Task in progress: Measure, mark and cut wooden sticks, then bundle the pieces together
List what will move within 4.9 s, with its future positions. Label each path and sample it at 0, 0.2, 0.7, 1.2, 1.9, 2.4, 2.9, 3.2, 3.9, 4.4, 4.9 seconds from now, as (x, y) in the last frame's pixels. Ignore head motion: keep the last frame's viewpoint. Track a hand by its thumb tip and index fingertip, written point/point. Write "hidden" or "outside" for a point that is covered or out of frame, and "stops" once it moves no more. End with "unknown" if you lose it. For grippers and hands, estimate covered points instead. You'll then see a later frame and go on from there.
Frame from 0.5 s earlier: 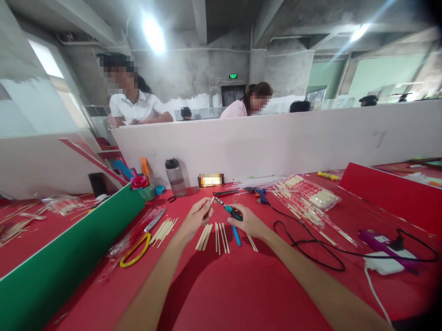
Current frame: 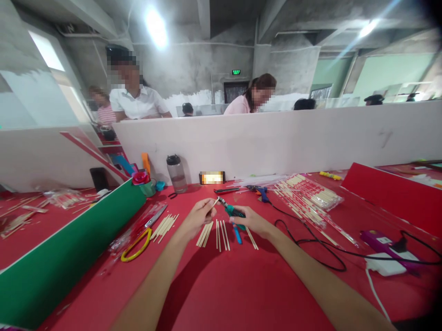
green-handled cutting pliers: (232, 212) (232, 213) (234, 206) (236, 206) (236, 206) (235, 207) (232, 208) (228, 216) (226, 225) (246, 203) hidden
short wooden stick: (211, 208) (211, 208) (213, 204) hidden hidden hidden (217, 201) (209, 199) (206, 198) (208, 204) (212, 208)
left hand: (216, 202)/(219, 205) (216, 201)/(218, 206) (217, 199)/(219, 203) (219, 201)/(221, 202) (220, 201)/(223, 204) (220, 201)/(222, 205) (219, 202)/(220, 201) (216, 200)/(218, 199) (210, 196)/(209, 198) (217, 202)/(214, 205) (223, 205)/(219, 207)

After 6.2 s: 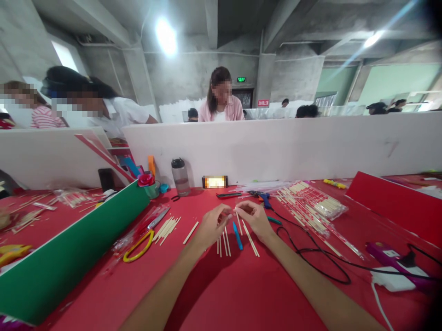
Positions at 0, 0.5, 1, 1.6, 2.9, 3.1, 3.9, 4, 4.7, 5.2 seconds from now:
short wooden stick: (239, 223) (236, 219) (232, 218) (233, 215) hidden hidden (240, 225) (240, 224) (238, 228) (239, 231)
left hand: (232, 217)/(234, 214) (229, 215)/(230, 217) (228, 218)/(228, 221) (226, 216)/(228, 215) (228, 217)/(227, 218) (228, 217)/(227, 220) (226, 221)/(229, 222) (227, 218)/(229, 219) (226, 214)/(226, 216) (225, 215)/(225, 218)
right hand: (237, 210)/(236, 209) (233, 215)/(233, 214) (232, 217)/(231, 219) (233, 215)/(233, 214) (231, 218)/(230, 217) (231, 219)/(229, 218) (233, 214)/(231, 212) (234, 214)/(232, 211) (232, 217)/(230, 215) (231, 218)/(230, 217)

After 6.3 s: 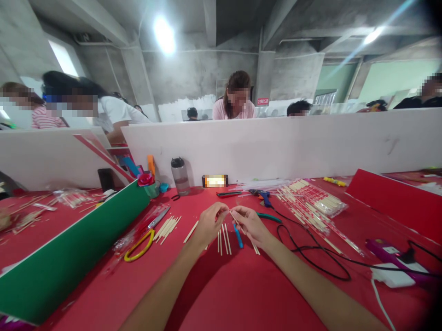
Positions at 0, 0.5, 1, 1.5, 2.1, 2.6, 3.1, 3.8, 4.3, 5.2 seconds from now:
blue pen: (238, 236) (238, 236) (238, 236) (238, 236) (238, 236) (238, 236) (238, 236) (238, 236) (238, 236) (232, 223)
short wooden stick: (234, 218) (231, 216) (233, 219) (244, 213) (245, 216) (239, 217) (192, 217) (190, 230) hidden hidden
left hand: (227, 212)/(228, 212) (227, 216)/(227, 219) (224, 216)/(227, 218) (230, 223)/(235, 226) (230, 227)/(237, 225) (241, 230)/(238, 227) (184, 225)/(187, 224) (187, 228)/(187, 228) (210, 221)/(210, 222) (217, 219)/(221, 218)
right hand: (233, 213)/(232, 214) (231, 215)/(230, 218) (230, 215)/(229, 217) (242, 205)/(241, 204) (241, 203)/(238, 205) (242, 204)/(241, 206) (243, 202)/(245, 195) (246, 202)/(247, 196) (241, 215)/(242, 215) (239, 226)/(239, 224)

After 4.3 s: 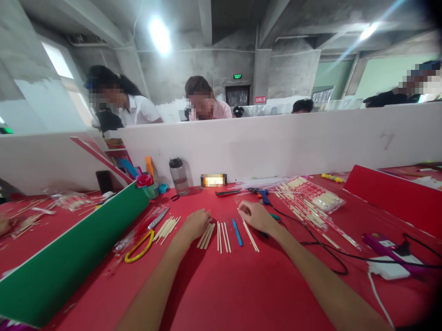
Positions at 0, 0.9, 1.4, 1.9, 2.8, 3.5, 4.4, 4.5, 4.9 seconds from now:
blue pen: (238, 233) (231, 222) (228, 219) (215, 208) (215, 215) (216, 215) (193, 210) stops
long wooden stick: (249, 233) (249, 233) (249, 233) (249, 233) (243, 233) (239, 221) (228, 214) (227, 211) (221, 214)
left hand: (209, 220)/(210, 221) (216, 219)/(220, 217) unknown
right hand: (240, 213)/(241, 213) (238, 225)/(238, 223) (237, 221)/(237, 219) (243, 213)/(245, 215) (249, 237)/(249, 234) (244, 223)/(245, 224) (232, 218)/(235, 220) (231, 216)/(233, 219) (229, 219)/(228, 223)

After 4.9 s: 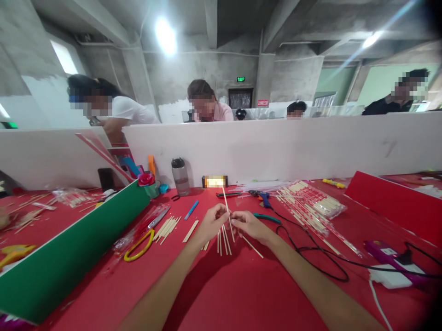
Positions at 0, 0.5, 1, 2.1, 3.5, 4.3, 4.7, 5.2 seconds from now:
green-handled cutting pliers: (264, 218) (254, 219) (250, 214) (237, 215) (235, 218) (237, 213) stops
long wooden stick: (229, 214) (223, 214) (223, 214) (220, 213) (215, 219) (219, 209) (221, 208) (226, 204)
left hand: (230, 213)/(228, 216) (226, 212)/(225, 200) (224, 211)/(225, 203) (223, 209)/(225, 201) (224, 211)/(227, 203) stops
right hand: (230, 221)/(229, 225) (251, 229)/(257, 216) (252, 217)/(252, 214) (239, 219)/(235, 219) (239, 218)/(237, 226) (235, 219)/(234, 211) (236, 218)/(234, 209) (237, 217)/(235, 203)

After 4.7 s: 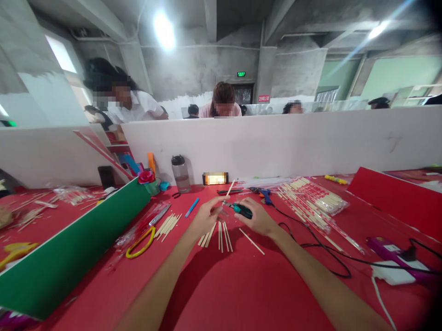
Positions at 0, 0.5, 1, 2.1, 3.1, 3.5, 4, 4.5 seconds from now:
long wooden stick: (222, 206) (224, 203) (222, 206) (219, 214) stops
right hand: (237, 215)/(235, 206) (238, 214)/(236, 200) (236, 216)/(235, 206) (233, 219)/(231, 215) (234, 217)/(233, 221) stops

